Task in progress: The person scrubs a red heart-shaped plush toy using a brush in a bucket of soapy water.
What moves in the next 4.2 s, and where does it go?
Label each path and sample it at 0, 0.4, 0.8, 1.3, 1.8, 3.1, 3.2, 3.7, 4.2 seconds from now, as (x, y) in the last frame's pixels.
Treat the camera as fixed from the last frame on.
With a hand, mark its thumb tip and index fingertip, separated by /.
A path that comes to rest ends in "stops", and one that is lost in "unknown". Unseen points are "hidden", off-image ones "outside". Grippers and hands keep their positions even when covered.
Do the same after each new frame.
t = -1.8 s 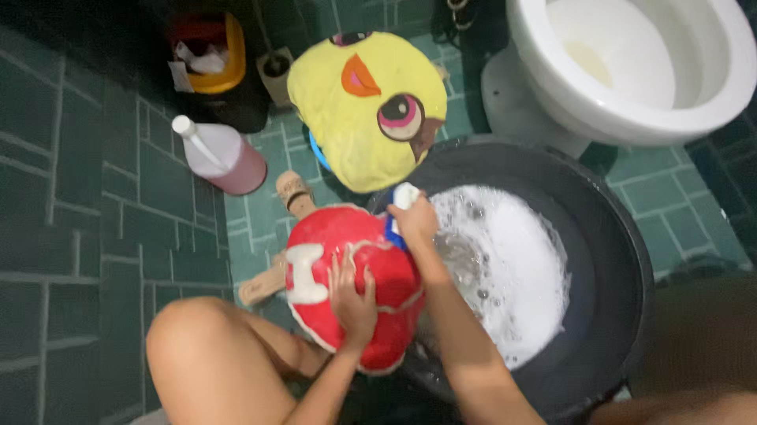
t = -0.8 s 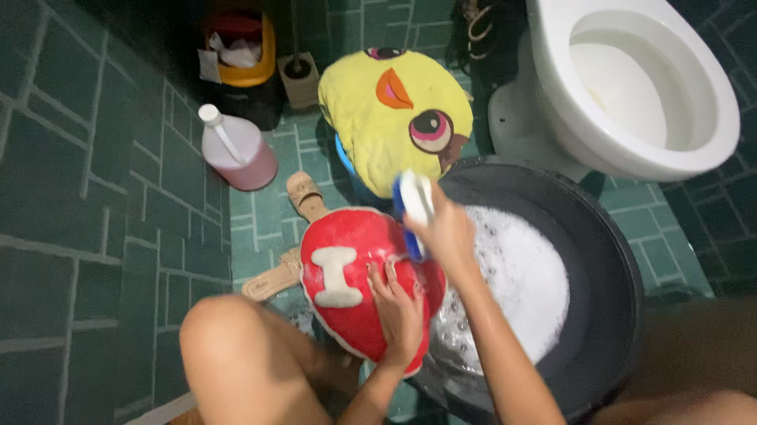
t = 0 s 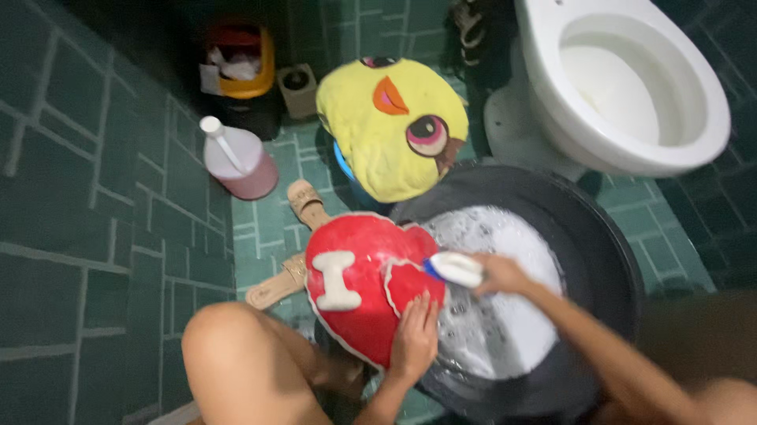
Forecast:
red heart-shaped plush toy: (373, 286) (377, 290) (383, 288) (387, 286) (392, 292) (383, 286) (381, 291) (374, 290) (403, 294)
blue and white scrub brush: (454, 270) (444, 264) (424, 264) (452, 276) (453, 303) (437, 277) (439, 285) (513, 334) (425, 219)
left hand: (431, 327)/(430, 300) (426, 323)/(428, 299) (415, 305)/(404, 282) (409, 259)/(390, 247) (390, 253)/(382, 252) (379, 250)/(380, 254) (343, 244)/(350, 253) (316, 262)/(317, 254) (384, 283)/(379, 250)
right hand: (465, 289)/(443, 245) (452, 285)/(443, 246) (437, 291)/(436, 251) (453, 301)/(458, 270) (448, 306)/(459, 286) (439, 304)/(447, 266) (441, 309)/(452, 271) (499, 334)/(528, 319) (435, 251)/(454, 213)

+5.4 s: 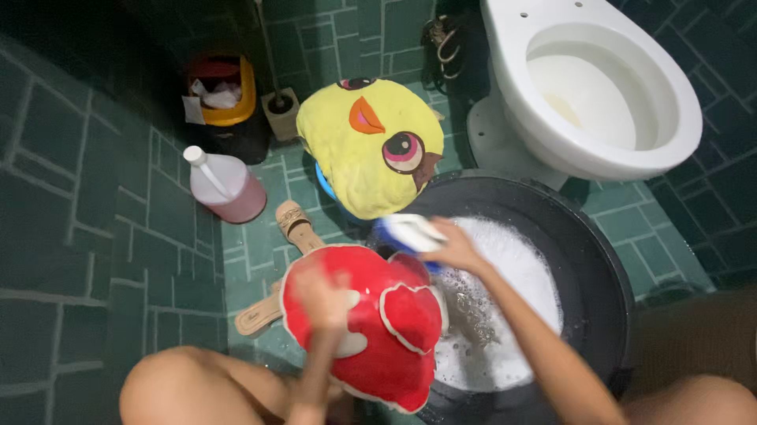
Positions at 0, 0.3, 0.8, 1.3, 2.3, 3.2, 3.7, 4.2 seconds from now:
red heart-shaped plush toy: (364, 321) (380, 311) (387, 320) (386, 317) (381, 318) (382, 318) (386, 317) (374, 318)
blue and white scrub brush: (410, 238) (405, 247) (409, 253) (409, 255) (444, 320) (485, 309) (539, 313) (481, 275)
left hand: (343, 279)/(312, 264) (373, 279)/(342, 253) (359, 276)/(338, 253) (360, 278)/(338, 254) (359, 281)/(334, 259) (359, 282)/(335, 259) (352, 282)/(333, 265) (327, 305)/(335, 294)
right hand: (425, 261)/(426, 230) (421, 275)/(414, 248) (431, 265)/(425, 235) (426, 270)/(427, 243) (446, 330)/(466, 304) (474, 320)/(497, 306) (527, 331)/(550, 317) (467, 290)/(479, 264)

